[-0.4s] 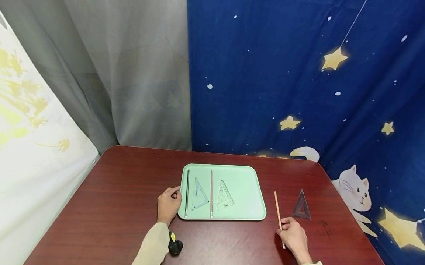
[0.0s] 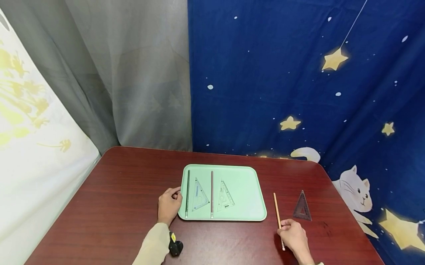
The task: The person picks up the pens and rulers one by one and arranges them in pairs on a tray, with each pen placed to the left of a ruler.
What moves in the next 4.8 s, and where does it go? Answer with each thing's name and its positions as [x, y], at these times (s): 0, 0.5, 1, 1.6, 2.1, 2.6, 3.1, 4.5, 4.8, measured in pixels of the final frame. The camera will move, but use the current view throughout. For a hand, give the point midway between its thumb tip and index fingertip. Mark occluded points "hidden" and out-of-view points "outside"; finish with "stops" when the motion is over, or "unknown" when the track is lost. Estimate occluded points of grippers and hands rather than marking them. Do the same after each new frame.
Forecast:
light wooden pencil: [279, 222] [272, 219] [272, 219] [274, 219] [275, 219] [276, 218] [272, 213] [248, 195] [244, 195]
right hand: [277, 230] [275, 228] [270, 227] [269, 229] [272, 229] [272, 225] [268, 219] [245, 202] [241, 201]

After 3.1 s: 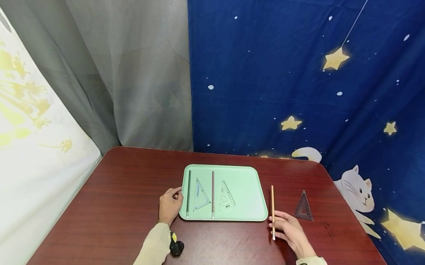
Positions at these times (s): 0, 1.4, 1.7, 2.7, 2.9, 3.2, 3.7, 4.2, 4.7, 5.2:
light wooden pencil: [273, 213] [249, 196] [245, 195] [238, 196] stops
right hand: [269, 219] [246, 202] [242, 201] [234, 203] [233, 203] [233, 204] [235, 204] [238, 204] [252, 200] [274, 202]

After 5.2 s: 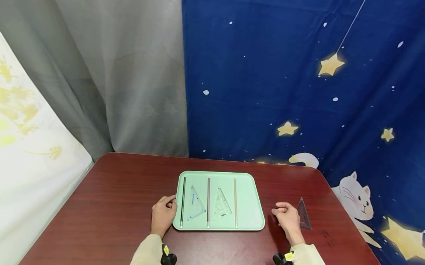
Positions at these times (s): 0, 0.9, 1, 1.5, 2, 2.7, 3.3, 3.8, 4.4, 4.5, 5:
translucent green triangle ruler: [303, 216] [303, 216] [303, 216] [301, 212] [302, 212] [302, 214] [301, 214] [301, 217] [297, 219] [295, 219] [290, 219]
right hand: [271, 209] [293, 213] [295, 213] [298, 215] [299, 215] [299, 217] [298, 219] [300, 221] [293, 225] [292, 224] [291, 221]

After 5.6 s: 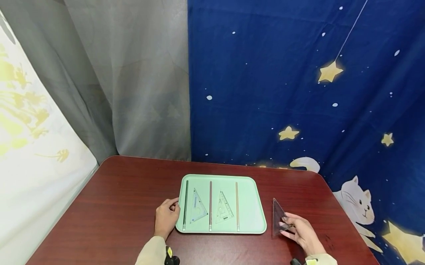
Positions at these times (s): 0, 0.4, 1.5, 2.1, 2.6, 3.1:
translucent green triangle ruler: [278, 219] [273, 215] [251, 210] stops
right hand: [279, 218] [274, 217] [257, 212] [254, 213] [257, 213] [261, 212]

